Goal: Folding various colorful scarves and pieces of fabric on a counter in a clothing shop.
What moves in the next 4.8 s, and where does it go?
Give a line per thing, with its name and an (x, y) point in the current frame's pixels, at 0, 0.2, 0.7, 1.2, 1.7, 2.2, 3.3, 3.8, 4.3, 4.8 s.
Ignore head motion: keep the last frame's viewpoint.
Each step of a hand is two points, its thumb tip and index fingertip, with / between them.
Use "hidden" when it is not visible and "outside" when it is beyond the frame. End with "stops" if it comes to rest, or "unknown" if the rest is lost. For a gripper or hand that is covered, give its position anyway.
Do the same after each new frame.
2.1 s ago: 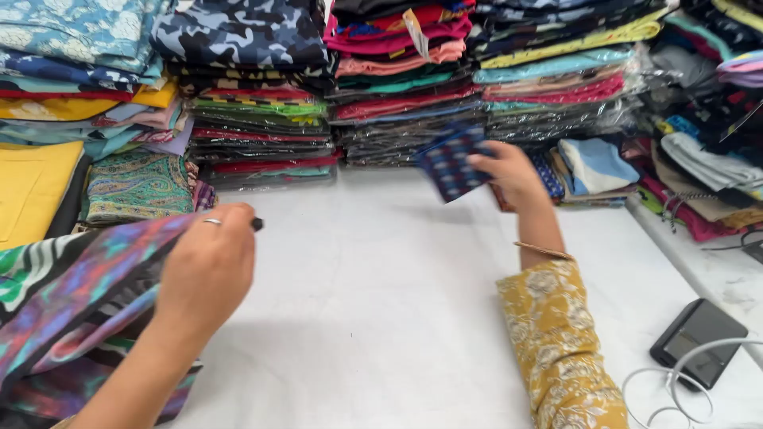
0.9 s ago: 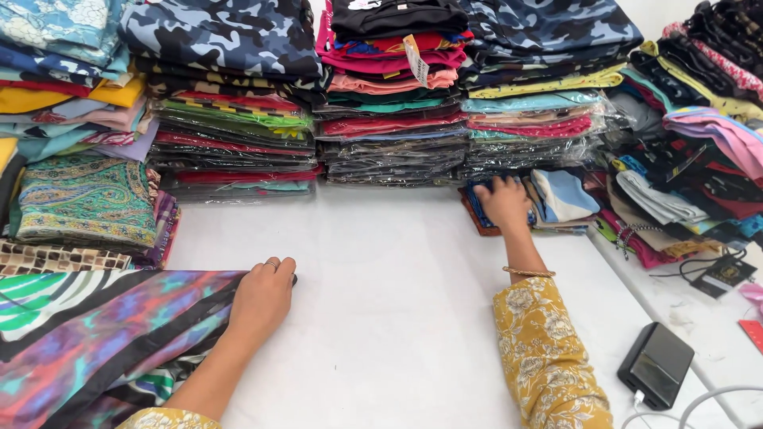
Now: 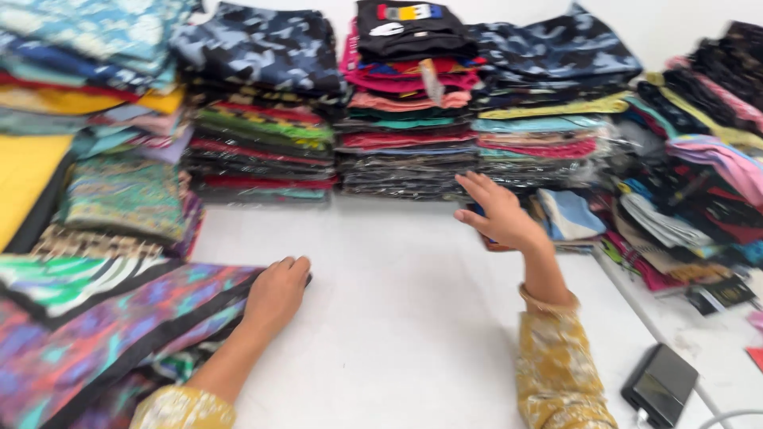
multicolored floral scarf with black border: (107, 331) (61, 348) (97, 360) (211, 321) (210, 329) (379, 244) (386, 286) (364, 269) (332, 276) (359, 284)
left hand: (304, 275)/(302, 272) (312, 272)/(317, 263) (379, 284)/(406, 271) (370, 326)/(391, 301) (424, 397)/(431, 388) (297, 233)/(310, 227) (294, 226)/(290, 191) (280, 200)/(289, 184) (220, 167)/(223, 162) (293, 198)/(306, 190)
right hand: (458, 215)/(460, 178) (442, 391)/(402, 330) (429, 220)/(420, 211) (549, 179)/(551, 165) (350, 319)/(330, 294) (518, 176)/(518, 172) (602, 180)/(599, 173) unknown

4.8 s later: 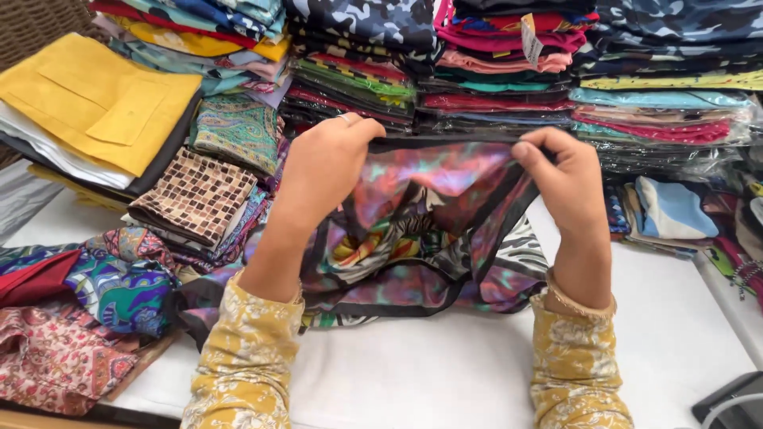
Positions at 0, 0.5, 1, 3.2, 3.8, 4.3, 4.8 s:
multicolored floral scarf with black border: (411, 232) (407, 227) (400, 257) (488, 220) (378, 235) (371, 238) (368, 238)
left hand: (364, 139)/(377, 133) (331, 82)/(327, 80) (444, 172)/(460, 173) (361, 136)/(369, 98) (504, 205)/(496, 163) (483, 194)/(484, 184) (473, 195)/(484, 194)
right hand: (517, 149)/(519, 151) (533, 137)/(533, 125) (478, 167)/(489, 144) outside (503, 191)/(505, 174) (504, 201)/(508, 167) (545, 148)/(557, 144)

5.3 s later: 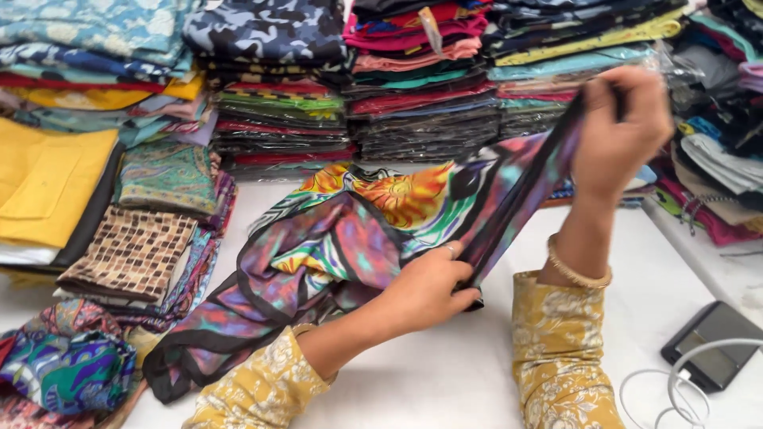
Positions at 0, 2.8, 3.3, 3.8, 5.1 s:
multicolored floral scarf with black border: (352, 244) (383, 236) (393, 225) (379, 246) (442, 221)
left hand: (475, 294)/(463, 281) (285, 192)/(288, 183) (253, 171)/(250, 170) (320, 186)/(313, 188) (274, 216)/(274, 215)

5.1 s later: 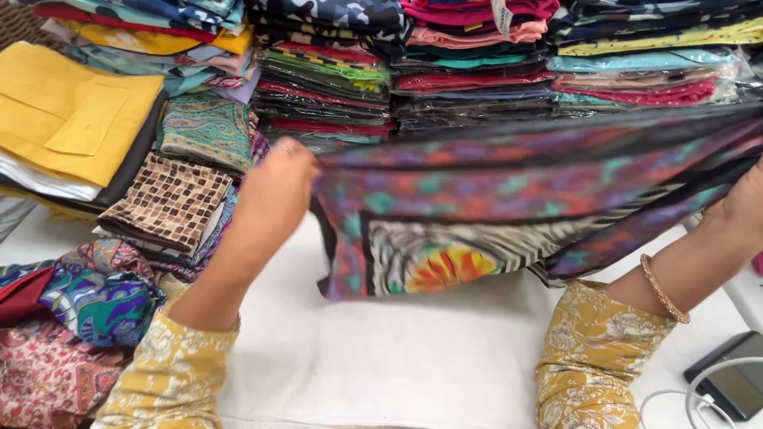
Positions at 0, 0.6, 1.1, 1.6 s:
multicolored floral scarf with black border: (489, 209) (484, 209) (439, 198) (412, 229)
left hand: (319, 181)/(318, 181) (286, 167)/(291, 155) (236, 103)/(236, 91) (219, 110)/(206, 79)

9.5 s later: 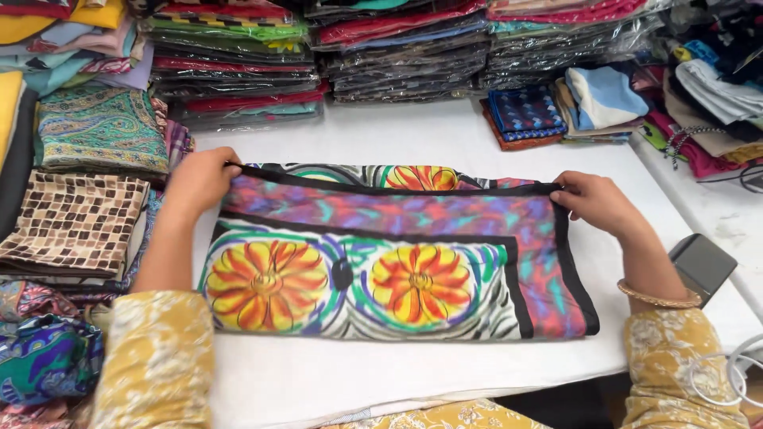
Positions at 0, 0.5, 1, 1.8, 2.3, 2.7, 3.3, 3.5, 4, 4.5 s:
multicolored floral scarf with black border: (399, 253) (397, 244) (386, 198) (371, 232) (371, 232) (372, 230) (299, 240) (279, 256) (269, 254) (271, 245)
left hand: (238, 171)/(236, 164) (267, 181)/(262, 160) (233, 148)/(226, 131) (322, 216)/(323, 189) (319, 281)/(312, 219) (304, 279)/(303, 217) (242, 217)/(237, 193) (245, 231)/(241, 196) (242, 208)/(227, 190) (270, 224)/(249, 178)
right hand: (552, 198)/(552, 195) (526, 199)/(535, 180) (537, 151)/(544, 136) (482, 209)/(465, 187) (498, 220)/(509, 187) (533, 221)/(554, 207) (336, 194)/(333, 156) (294, 240)/(282, 210) (366, 179)/(361, 163) (393, 217)/(395, 211)

